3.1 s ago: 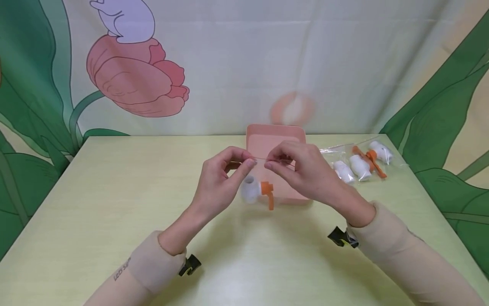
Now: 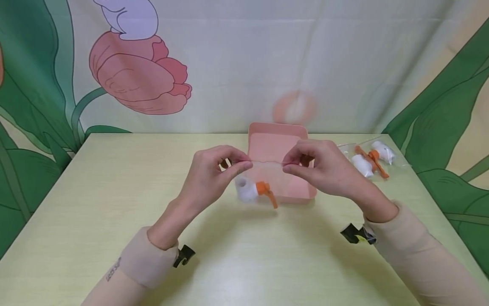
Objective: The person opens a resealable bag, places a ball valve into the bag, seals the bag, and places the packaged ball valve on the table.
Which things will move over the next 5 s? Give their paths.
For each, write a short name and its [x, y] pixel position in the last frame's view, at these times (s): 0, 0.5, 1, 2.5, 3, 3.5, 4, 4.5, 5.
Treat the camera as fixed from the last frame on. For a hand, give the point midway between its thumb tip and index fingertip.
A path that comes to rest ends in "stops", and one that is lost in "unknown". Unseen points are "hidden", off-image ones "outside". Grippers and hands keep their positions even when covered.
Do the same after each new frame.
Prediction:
clear resealable bag with white and orange ball valve: [261, 186] [267, 189] [268, 187] [266, 193] [268, 194] [268, 194] [267, 191] [265, 190] [271, 189]
left hand: [245, 163] [245, 169] [245, 169] [246, 171] [247, 173] [253, 175] [253, 171] [251, 170] [246, 171]
right hand: [276, 168] [276, 169] [279, 167] [267, 177] [269, 178] [268, 176] [267, 172] [270, 171] [273, 171]

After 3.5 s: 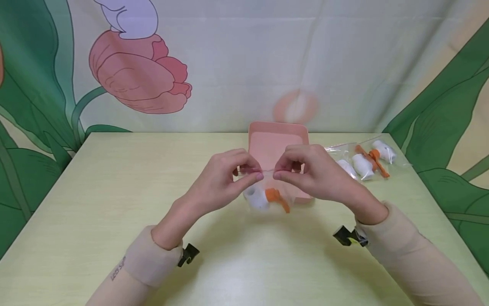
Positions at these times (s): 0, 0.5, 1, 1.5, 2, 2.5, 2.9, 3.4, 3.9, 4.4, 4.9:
left hand: [253, 174] [253, 170] [251, 170] [246, 171] [245, 168] [248, 168] [253, 169] [257, 169] [256, 170] [255, 168] [250, 167]

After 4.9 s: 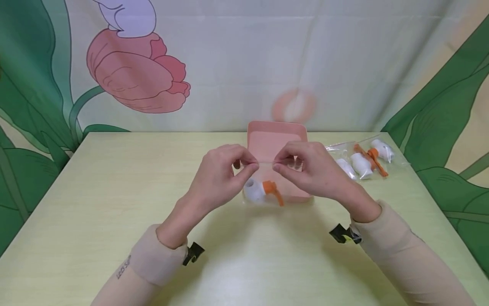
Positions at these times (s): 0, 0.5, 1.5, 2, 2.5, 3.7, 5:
clear resealable bag with white and orange ball valve: [267, 186] [267, 186] [265, 187] [263, 188] [266, 181] [276, 168] [343, 181]
left hand: [249, 166] [246, 167] [242, 170] [244, 167] [244, 162] [249, 155] [244, 190]
right hand: [267, 167] [273, 167] [284, 168] [284, 167] [269, 173] [261, 172] [324, 187]

